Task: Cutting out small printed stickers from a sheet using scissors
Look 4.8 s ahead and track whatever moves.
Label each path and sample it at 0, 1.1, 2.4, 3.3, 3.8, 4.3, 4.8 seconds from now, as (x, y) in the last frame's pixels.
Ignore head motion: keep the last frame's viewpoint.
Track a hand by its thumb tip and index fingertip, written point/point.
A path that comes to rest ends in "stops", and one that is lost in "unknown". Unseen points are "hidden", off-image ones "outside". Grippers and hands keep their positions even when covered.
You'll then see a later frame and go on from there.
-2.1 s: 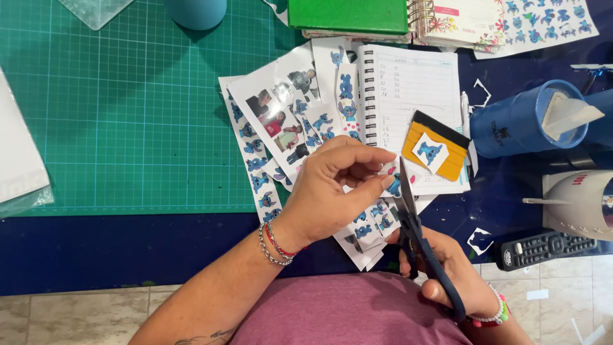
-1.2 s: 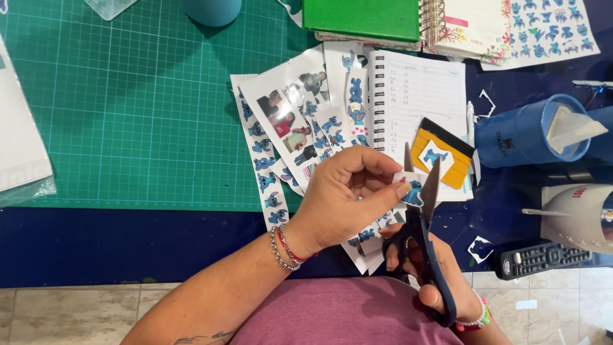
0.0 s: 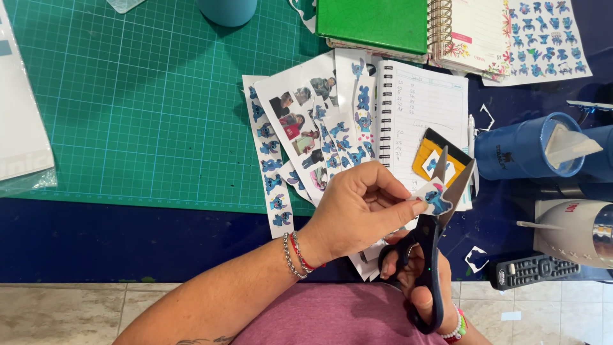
dark blue-handled scissors: (431, 233) (432, 231) (427, 234) (424, 230) (418, 234) (416, 240) (414, 242)
Stitch sticker with pink ears: (433, 198) (428, 194) (418, 178) (422, 178) (419, 179) (420, 186) (419, 187)
left hand: (419, 209)/(402, 203) (413, 192)/(405, 185) (416, 200)/(410, 159) (408, 188)/(406, 160) (401, 179)/(409, 169) (403, 181)/(418, 171) (402, 182)/(419, 172)
right hand: (424, 296)/(391, 238) (426, 294)/(397, 247) (419, 294)/(397, 255) (426, 291)/(391, 244) (421, 295)/(390, 252) (425, 299)/(392, 261) (424, 301)/(392, 263)

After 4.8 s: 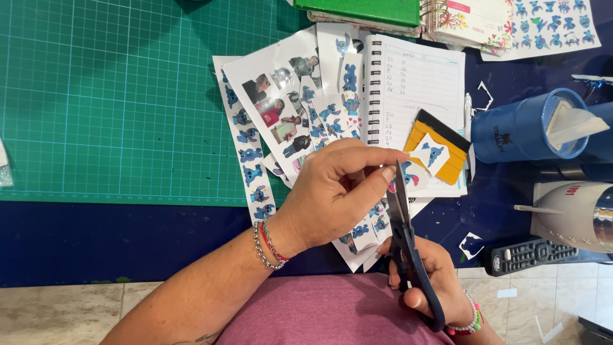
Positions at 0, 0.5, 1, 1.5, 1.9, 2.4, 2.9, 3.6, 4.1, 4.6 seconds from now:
dark blue-handled scissors: (404, 233) (405, 233) (412, 237) (420, 242) (409, 227) (405, 221) (412, 213) (410, 209) (410, 210) (401, 215)
left hand: (388, 171)/(407, 160) (397, 175)/(406, 166) (343, 160)/(338, 148) (368, 168)/(372, 153) (399, 180)/(405, 164) (400, 184)/(405, 170) (401, 186)/(400, 163) (401, 186)/(397, 165) (401, 186)/(397, 166) (391, 172)/(401, 159)
right hand: (412, 297)/(382, 254) (416, 300)/(378, 243) (391, 249)/(372, 228) (456, 301)/(380, 239) (444, 298)/(363, 229) (423, 283)/(367, 234) (420, 285)/(372, 226) (415, 282)/(374, 225) (414, 283)/(374, 229) (407, 278)/(372, 235)

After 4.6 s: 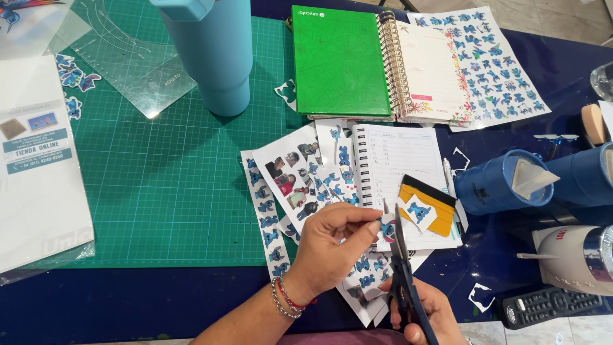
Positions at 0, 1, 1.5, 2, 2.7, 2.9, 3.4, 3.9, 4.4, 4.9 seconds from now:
Stitch sticker with pink ears: (387, 229) (387, 237) (392, 241) (392, 247) (406, 243) (404, 243) (394, 240) (385, 230) stops
left hand: (377, 226)/(383, 215) (378, 232)/(384, 226) (388, 243)/(384, 229) (387, 238)/(385, 237) (395, 246)/(390, 249) (393, 245)/(389, 248) (383, 235)/(380, 235) (391, 248)/(378, 212) (383, 239)/(382, 223) (383, 240)/(383, 223)
right hand: (411, 324)/(380, 289) (412, 331)/(382, 290) (412, 334)/(381, 290) (408, 334)/(380, 289) (403, 334)/(381, 285) (400, 333)/(381, 286) (402, 335)/(381, 287) (401, 333)/(383, 291) (409, 332)/(380, 284) (408, 328)/(383, 284)

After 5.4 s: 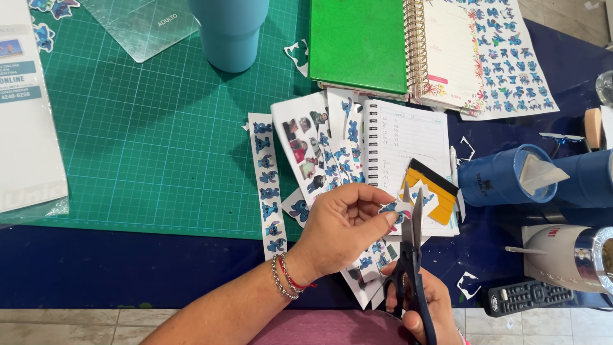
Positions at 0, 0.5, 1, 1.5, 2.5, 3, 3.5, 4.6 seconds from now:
dark blue-handled scissors: (409, 252) (407, 258) (407, 259) (409, 260) (410, 265) (409, 267) (409, 263) (409, 260)
Stitch sticker with pink ears: (395, 211) (392, 207) (394, 211) (396, 213) (397, 216) (394, 227) (396, 227) (400, 223)
left hand: (394, 218)/(394, 204) (390, 212)/(388, 198) (392, 215)/(395, 204) (392, 215)/(400, 203) (389, 218)/(378, 199) (390, 223)/(377, 196) (391, 225)/(378, 198) (395, 222)/(398, 215)
right hand: (414, 319)/(383, 272) (410, 319)/(384, 279) (411, 321)/(382, 279) (418, 318)/(385, 278) (428, 325)/(388, 285) (428, 327)/(390, 285) (427, 321)/(387, 280) (417, 322)/(382, 276)

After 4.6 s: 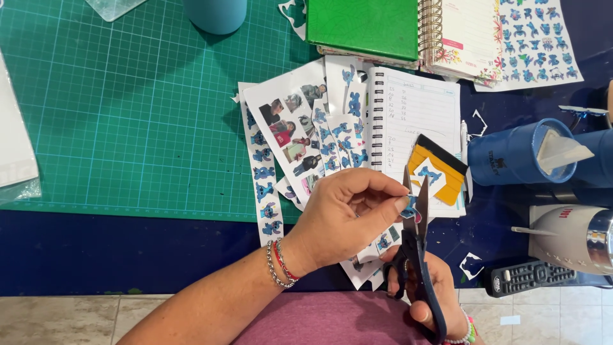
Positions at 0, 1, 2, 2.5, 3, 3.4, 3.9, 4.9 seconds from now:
dark blue-handled scissors: (415, 243) (412, 241) (414, 240) (411, 242) (383, 201) (370, 190) (390, 197) (460, 222)
Stitch sticker with pink ears: (409, 207) (414, 212) (412, 211) (406, 207) (95, 30) hidden hidden hidden
blue Stitch sticker on white backing: (430, 176) (430, 176) (430, 176) (430, 176) (430, 176) (430, 176) (430, 176) (447, 168)
left hand: (404, 205)/(406, 198) (406, 213)/(394, 207) (404, 208)/(391, 205) (398, 202)/(387, 196) (78, 26)/(81, 13) outside outside (450, 180)/(450, 157)
right hand: (423, 310)/(384, 258) (406, 309)/(380, 255) (408, 310)/(383, 259) (409, 310)/(385, 265) (391, 212)/(373, 213) (411, 193)/(394, 185) unknown

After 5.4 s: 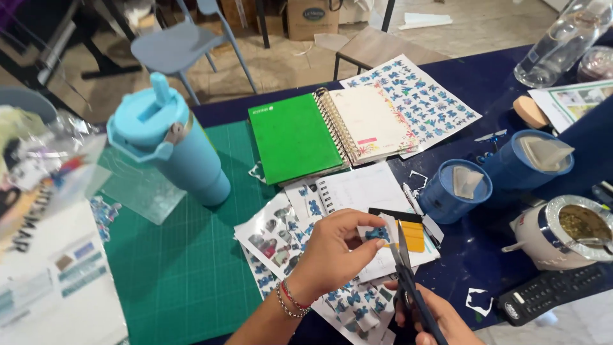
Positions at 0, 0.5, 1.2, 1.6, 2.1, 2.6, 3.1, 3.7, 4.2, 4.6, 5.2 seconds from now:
blue Stitch sticker on white backing: (377, 233) (381, 236) (384, 239) (379, 242) (383, 248) (382, 250) (388, 249) (390, 252) (392, 252) (391, 248) (386, 243)
left hand: (382, 242)/(385, 227) (386, 245)/(385, 234) (387, 249)/(386, 234) (385, 251)/(380, 242) (386, 256)/(387, 247) (386, 259)/(386, 249) (392, 258)/(392, 248) (391, 261)/(393, 251) (394, 262)/(395, 250) (390, 256)/(392, 249) (389, 253)/(389, 242)
right hand: (420, 323)/(385, 285) (410, 318)/(384, 279) (417, 322)/(388, 290) (421, 328)/(394, 301) (424, 327)/(389, 297) (424, 327)/(392, 304) (422, 326)/(395, 304) (426, 324)/(392, 296) (426, 325)/(394, 300) stops

